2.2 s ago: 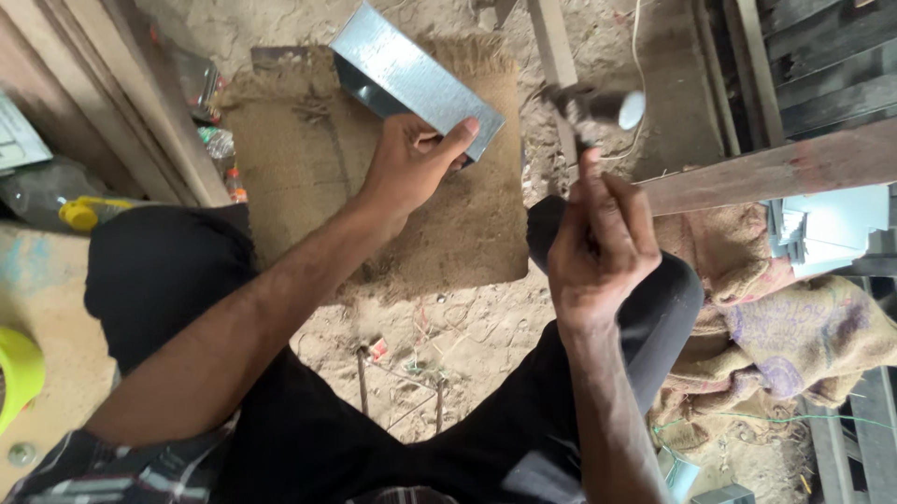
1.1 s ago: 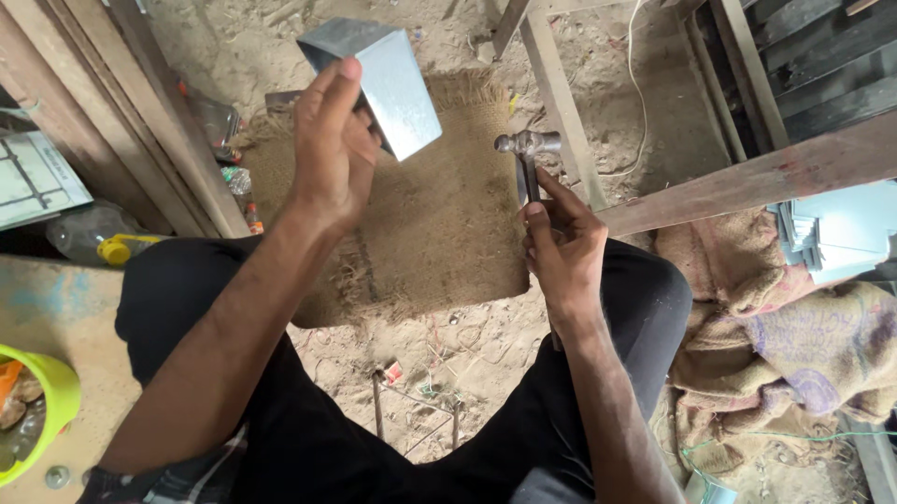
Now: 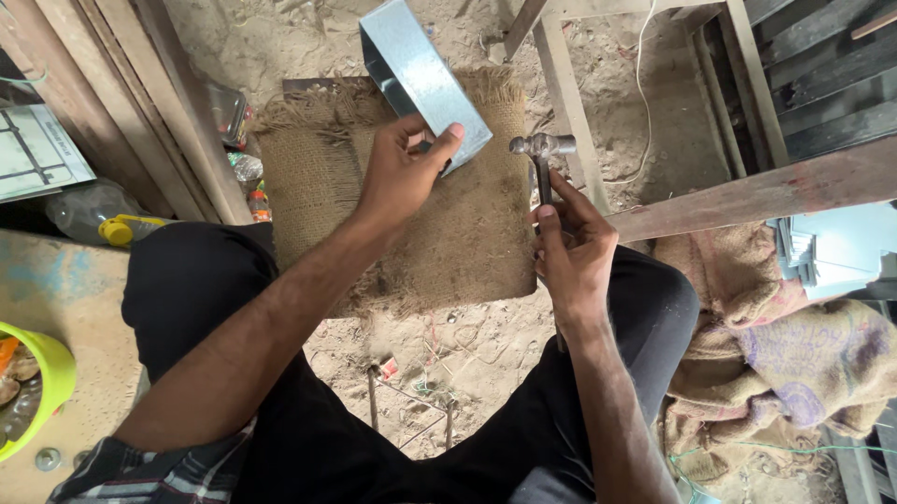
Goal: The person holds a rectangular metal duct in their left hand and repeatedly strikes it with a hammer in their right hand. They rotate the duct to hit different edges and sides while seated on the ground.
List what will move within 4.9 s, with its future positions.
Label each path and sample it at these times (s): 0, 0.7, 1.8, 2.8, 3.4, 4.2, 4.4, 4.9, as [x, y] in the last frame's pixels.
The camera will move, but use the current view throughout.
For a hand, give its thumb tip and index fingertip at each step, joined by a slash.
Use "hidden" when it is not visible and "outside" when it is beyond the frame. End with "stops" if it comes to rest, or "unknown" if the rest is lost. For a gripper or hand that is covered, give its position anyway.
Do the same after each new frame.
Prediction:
ball-peen hammer: [544, 188] [543, 179] [527, 184] [526, 169] [556, 178] [548, 173] [550, 173] [524, 174]
left hand: [458, 132]/[458, 135] [460, 131]/[454, 136] [436, 121]/[439, 139] [433, 118]/[440, 126] [433, 131]/[446, 140] [465, 165]/[464, 148] stops
right hand: [541, 207]/[553, 173] [538, 203]/[559, 152] [530, 205]/[525, 168] [530, 191]/[524, 159] [535, 198]/[551, 155] [543, 198]/[559, 153] [550, 201]/[550, 163] [537, 203]/[530, 169]

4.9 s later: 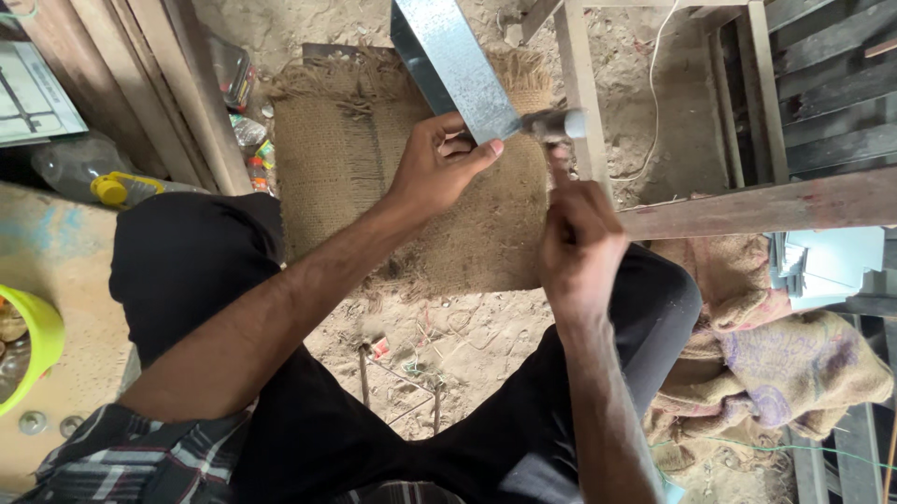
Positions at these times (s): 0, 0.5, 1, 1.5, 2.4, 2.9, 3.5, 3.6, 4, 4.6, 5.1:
rectangular sheet-metal duct box: [451, 70] [448, 71] [452, 63] [460, 58] [429, 23] [454, 44] [474, 71] [473, 49] [463, 45] [452, 55] [446, 44]
ball-peen hammer: [558, 165] [593, 174] [588, 174] [585, 176] [592, 184] [583, 186] [584, 182] [606, 183] [537, 201] [755, 238] [576, 209]
left hand: [495, 148]/[495, 136] [477, 150]/[489, 139] [481, 114]/[484, 126] [498, 114]/[464, 28] [464, 46]/outside [486, 77]/outside [507, 134]/[498, 130] [503, 132]/[499, 123] [483, 122]/[469, 145] [470, 125]/[456, 148] [466, 111]/[458, 115]
right hand: [566, 196]/[566, 161] [584, 193]/[609, 155] [580, 198]/[601, 158] [578, 194]/[599, 157] [582, 210]/[609, 163] [574, 210]/[598, 162] [571, 207]/[598, 160] [596, 209]/[608, 161] [530, 213]/[537, 202] [631, 179]/[655, 159] [558, 236]/[570, 209]

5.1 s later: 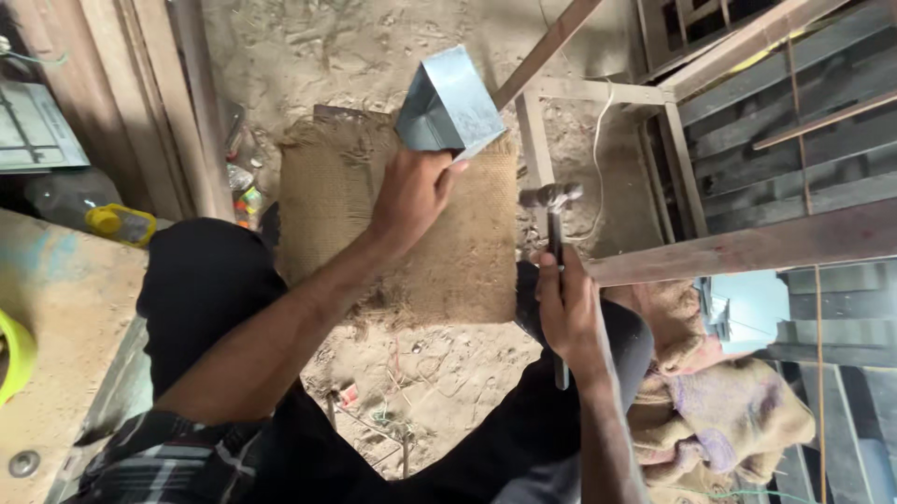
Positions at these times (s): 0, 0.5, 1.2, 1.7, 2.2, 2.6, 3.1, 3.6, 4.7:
rectangular sheet-metal duct box: [451, 104] [444, 84] [464, 148] [446, 181] [450, 185] [435, 226] [435, 229] [448, 153] [466, 142]
ball-peen hammer: [555, 244] [493, 259] [509, 254] [528, 234] [528, 231] [531, 238] [535, 237] [540, 238] [655, 251]
left hand: [464, 158]/[457, 161] [462, 146]/[456, 156] [473, 187]/[449, 141] [452, 218]/[428, 177] [450, 225]/[438, 190] [478, 207]/[461, 202] [467, 213]/[458, 216] [425, 110]/[431, 114] [454, 128]/[457, 136]
right hand: [540, 266]/[550, 244] [486, 277]/[486, 276] [505, 282]/[508, 266] [529, 262]/[517, 258] [520, 257]/[514, 258] [531, 253]/[515, 268] [532, 257]/[514, 272] [538, 259]/[518, 272] [610, 257]/[598, 251]

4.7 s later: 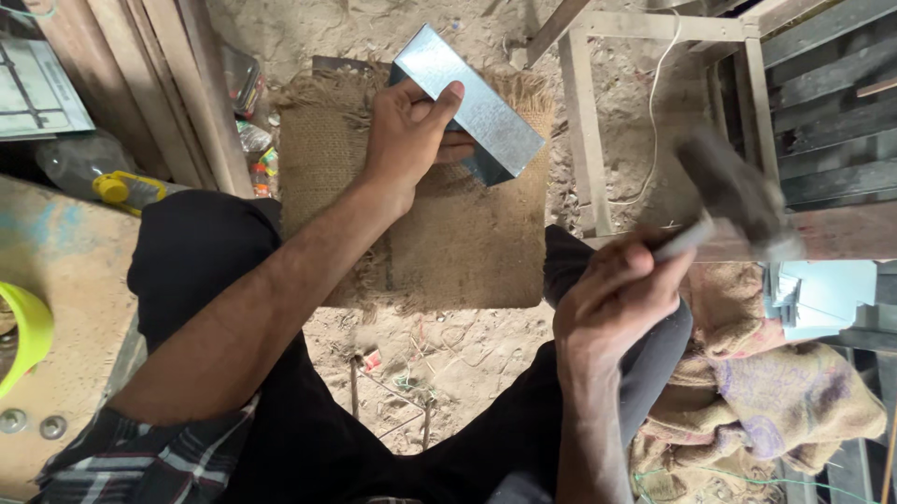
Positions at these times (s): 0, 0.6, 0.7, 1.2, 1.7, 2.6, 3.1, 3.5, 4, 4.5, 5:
rectangular sheet-metal duct box: [471, 108] [473, 111] [476, 116] [473, 107] [491, 59] [483, 85] [487, 78] [484, 69] [468, 157] [456, 160] [456, 164]
ball-peen hammer: [687, 238] [564, 215] [556, 226] [557, 231] [570, 229] [561, 217] [520, 238] [513, 244] [527, 239] [622, 179] [557, 154]
left hand: [456, 92]/[462, 100] [459, 94]/[465, 106] [459, 93]/[464, 104] [451, 85]/[456, 88] [506, 133]/[497, 149] [497, 147]/[490, 153] [503, 148]/[498, 150] [507, 130]/[505, 135] [487, 200]/[471, 143] [462, 204]/[435, 142] [463, 203]/[434, 162]
right hand: [630, 245]/[619, 235] [560, 244]/[584, 232] [544, 251]/[553, 248] [558, 248]/[532, 265] [565, 248]/[539, 259] [557, 247]/[566, 241] [509, 271]/[521, 250] [512, 264]/[506, 280] [519, 268]/[534, 246] [604, 214]/[576, 215] [546, 206]/[543, 192]

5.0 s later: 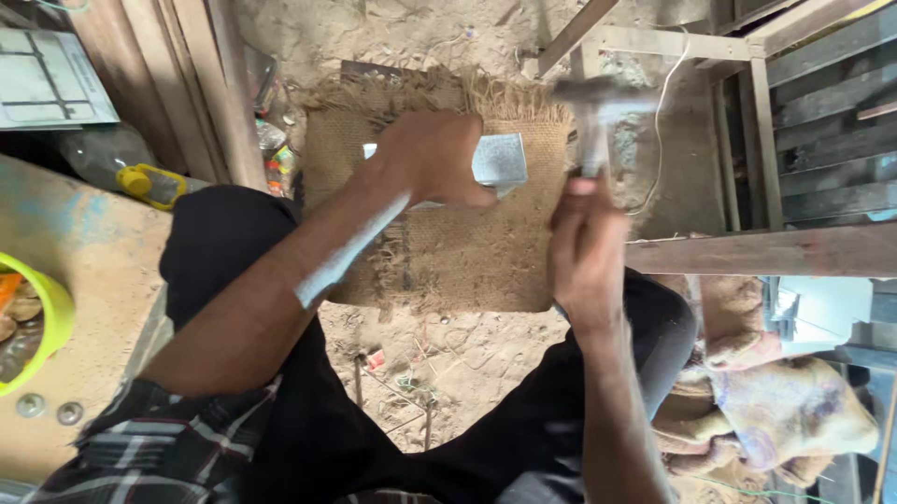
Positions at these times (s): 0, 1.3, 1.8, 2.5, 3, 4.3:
rectangular sheet-metal duct box: [482, 162] [451, 193] [466, 218] [471, 80] [465, 69] [515, 88]
ball-peen hammer: [591, 157] [556, 247] [557, 248] [558, 247] [556, 248] [498, 259]
left hand: [487, 201]/[461, 160] [493, 203]/[495, 156] [484, 251]/[468, 185] [445, 41]/[436, 58] [420, 27]/[427, 58] [566, 135]/[460, 46]
right hand: [578, 207]/[573, 194] [553, 257]/[533, 283] [556, 263]/[534, 281] [561, 262]/[535, 282] [561, 262]/[532, 284] [497, 274]/[493, 269]

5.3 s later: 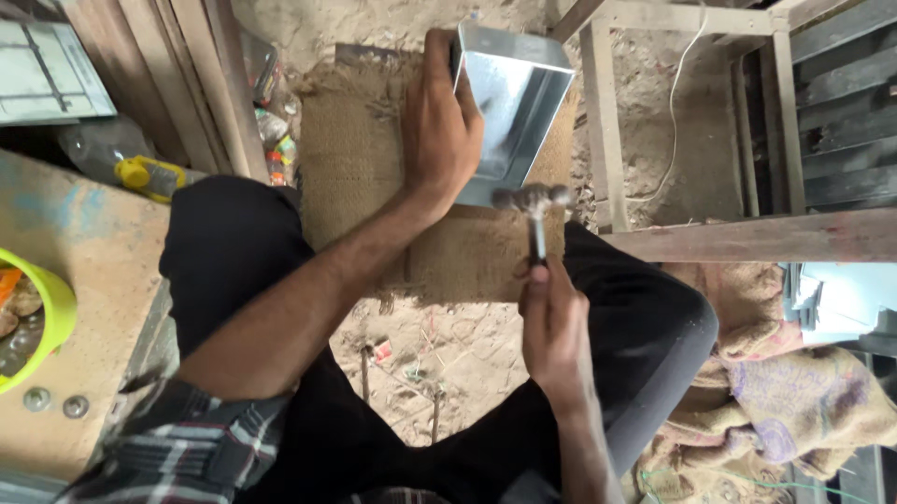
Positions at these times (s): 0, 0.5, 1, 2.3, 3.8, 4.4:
rectangular sheet-metal duct box: [510, 118] [487, 110] [535, 146] [524, 152] [553, 128] [508, 135]
ball-peen hammer: [538, 245] [607, 245] [627, 264] [602, 282] [613, 248] [718, 151]
left hand: [461, 71]/[453, 42] [444, 62]/[446, 65] [491, 87]/[472, 82] [533, 150]/[512, 162] [556, 117]/[569, 118] [534, 105]/[491, 142]
right hand: [539, 268]/[533, 270] [534, 274]/[567, 264] [528, 248]/[600, 250] [582, 301]/[581, 296] [599, 257]/[591, 261] [723, 182]/[721, 142]

